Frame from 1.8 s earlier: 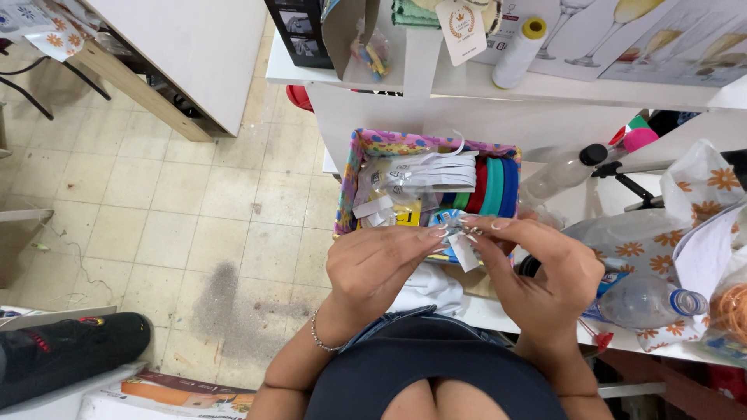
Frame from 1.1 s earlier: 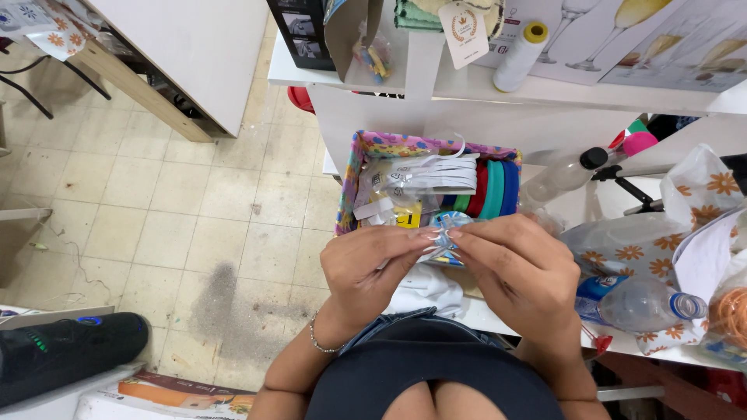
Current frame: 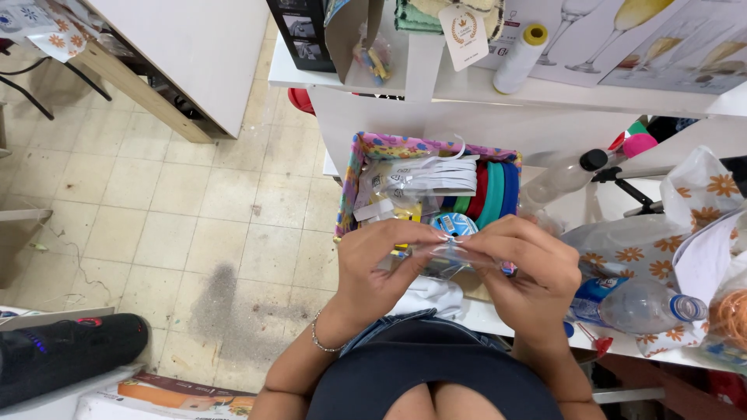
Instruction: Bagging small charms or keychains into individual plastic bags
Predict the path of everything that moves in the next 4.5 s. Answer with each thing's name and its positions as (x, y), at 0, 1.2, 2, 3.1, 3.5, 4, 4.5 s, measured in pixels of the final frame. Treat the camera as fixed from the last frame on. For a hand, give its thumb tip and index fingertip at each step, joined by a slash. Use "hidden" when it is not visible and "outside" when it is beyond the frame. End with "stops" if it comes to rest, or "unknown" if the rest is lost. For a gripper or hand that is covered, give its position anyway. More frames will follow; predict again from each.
left hand: (441, 247)/(439, 236) (407, 234)/(440, 233) (450, 253)/(433, 218) (454, 256)/(447, 249) (455, 258)/(451, 247) (451, 253)/(448, 246) (451, 249)/(451, 252)
right hand: (460, 242)/(461, 245) (490, 240)/(469, 256) (457, 242)/(472, 228) (470, 244)/(475, 237) (460, 253)/(471, 253) (459, 252)/(466, 250) (476, 243)/(474, 253)

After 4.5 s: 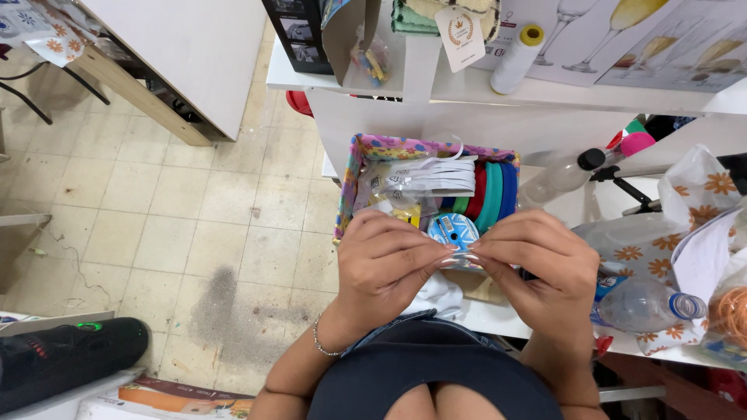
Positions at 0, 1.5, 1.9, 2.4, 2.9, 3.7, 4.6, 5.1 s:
small clear plastic bag of metal pins: (460, 258) (454, 252) (453, 255) (454, 250) (449, 250) (452, 256) (461, 239) (450, 243)
left hand: (449, 250)/(450, 253) (445, 249)/(444, 242) (443, 248)/(445, 241) (438, 246)/(440, 238) (432, 241)/(436, 234) (440, 246)/(441, 235) (455, 250)/(473, 237) (438, 221)/(439, 209)
right hand: (475, 244)/(472, 253) (457, 249)/(453, 245) (459, 253)/(458, 246) (458, 248)/(455, 234) (465, 250)/(468, 257) (468, 241)/(471, 245) (456, 265)/(464, 214) (445, 265)/(458, 216)

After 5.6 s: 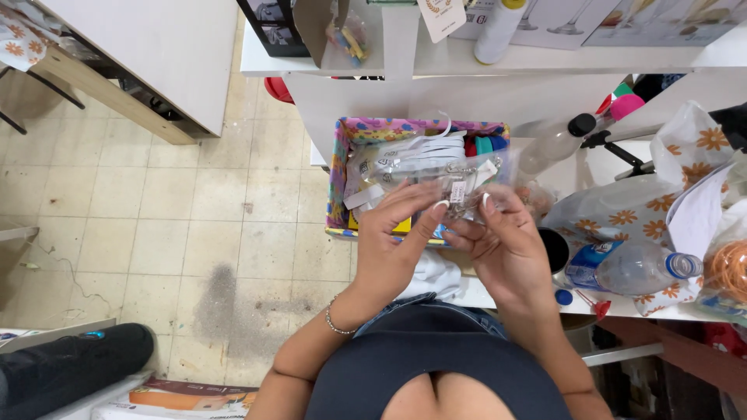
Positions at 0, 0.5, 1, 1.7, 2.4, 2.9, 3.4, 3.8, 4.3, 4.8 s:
small clear plastic bag of metal pins: (458, 192) (451, 203) (440, 213) (440, 207) (446, 210) (443, 213) stops
left hand: (444, 206)/(449, 194) (436, 200)/(437, 178) (442, 202)/(442, 193) (433, 195)/(441, 209) (435, 200)/(441, 211) (431, 203)/(438, 222) (437, 207)/(444, 223) (434, 207)/(441, 230) (435, 207)/(442, 225) (434, 204)/(442, 223)
right hand: (486, 204)/(481, 201) (460, 217)/(483, 188) (448, 211)/(457, 201) (439, 214)/(436, 224) (440, 209)/(441, 225) (430, 212)/(431, 228) (437, 212)/(442, 233) (436, 216)/(440, 237) (435, 213)/(443, 235) (434, 214)/(436, 236)

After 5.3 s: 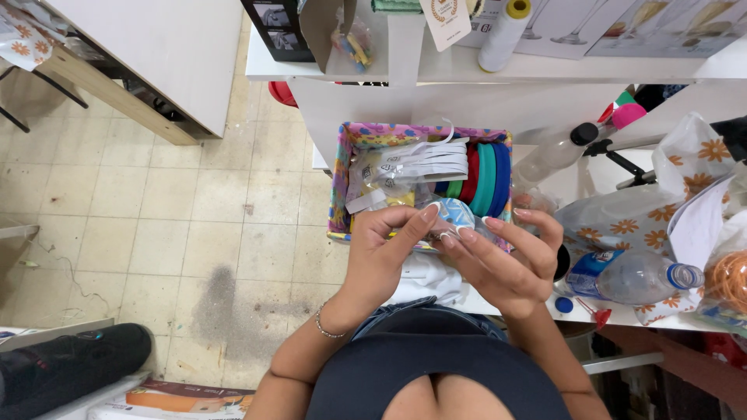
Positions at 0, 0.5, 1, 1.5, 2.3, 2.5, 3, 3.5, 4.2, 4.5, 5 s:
small clear plastic bag of metal pins: (447, 224) (449, 224) (449, 225) (445, 215) (438, 225) (436, 225) (438, 229) (423, 236) (420, 235) (425, 229) (415, 212)
left hand: (438, 209)/(448, 230) (444, 211)/(451, 229) (442, 211)/(449, 231) (445, 200)/(452, 219) (443, 195)/(448, 216) (441, 197)/(443, 218) (448, 211)/(448, 189) (436, 215)/(428, 195) (435, 211)/(430, 191) (447, 229)/(438, 197) (421, 198)/(410, 170)
right hand: (451, 227)/(450, 246) (446, 225)/(451, 247) (456, 217)/(461, 236) (443, 218)/(452, 221) (444, 230)/(450, 233) (441, 224)/(446, 231) (448, 230)/(451, 230) (440, 239)/(443, 239) (438, 243)/(439, 241) (452, 238)/(450, 231) (476, 237)/(476, 233)

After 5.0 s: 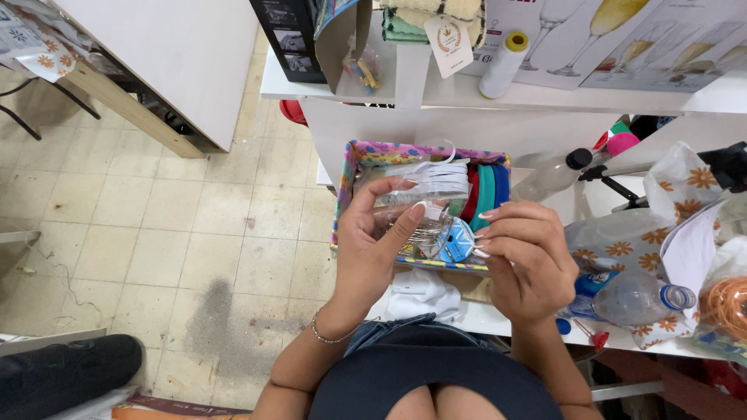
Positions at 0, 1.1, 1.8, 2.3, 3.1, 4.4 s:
small clear plastic bag of metal pins: (418, 224) (429, 222) (433, 225) (439, 219) (447, 218) (448, 205)
left hand: (424, 211)/(414, 185) (432, 216)/(423, 181) (438, 224)/(432, 185) (439, 203)/(428, 206) (459, 222)/(459, 215) (457, 218)/(457, 213)
right hand: (475, 248)/(475, 245) (444, 225)/(444, 231) (440, 230)/(484, 192) (462, 216)/(458, 215) (482, 215)/(475, 214) (469, 217)/(477, 216)

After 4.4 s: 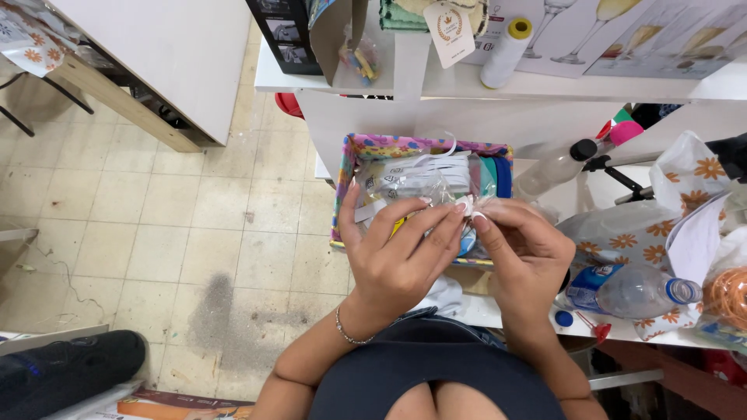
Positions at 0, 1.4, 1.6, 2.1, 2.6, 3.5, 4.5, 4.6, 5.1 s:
small clear plastic bag of metal pins: (451, 204) (450, 204) (450, 208) (452, 204) (456, 210) (461, 224) (467, 244) (464, 255) (469, 238)
left hand: (459, 218)/(460, 214) (463, 227)/(458, 218) (461, 234)/(468, 224) (462, 230)/(458, 218) (461, 231)/(464, 225) (452, 243)/(458, 237) (449, 238)/(451, 239) (431, 240)/(446, 232) (444, 240)/(429, 208)
right hand: (472, 215)/(480, 214) (483, 227)/(482, 219) (474, 234)/(473, 226) (476, 227)/(465, 220) (484, 230)/(472, 229) (478, 246)/(465, 242) (498, 257)/(478, 250) (510, 254)/(481, 253) (524, 235)/(510, 236)

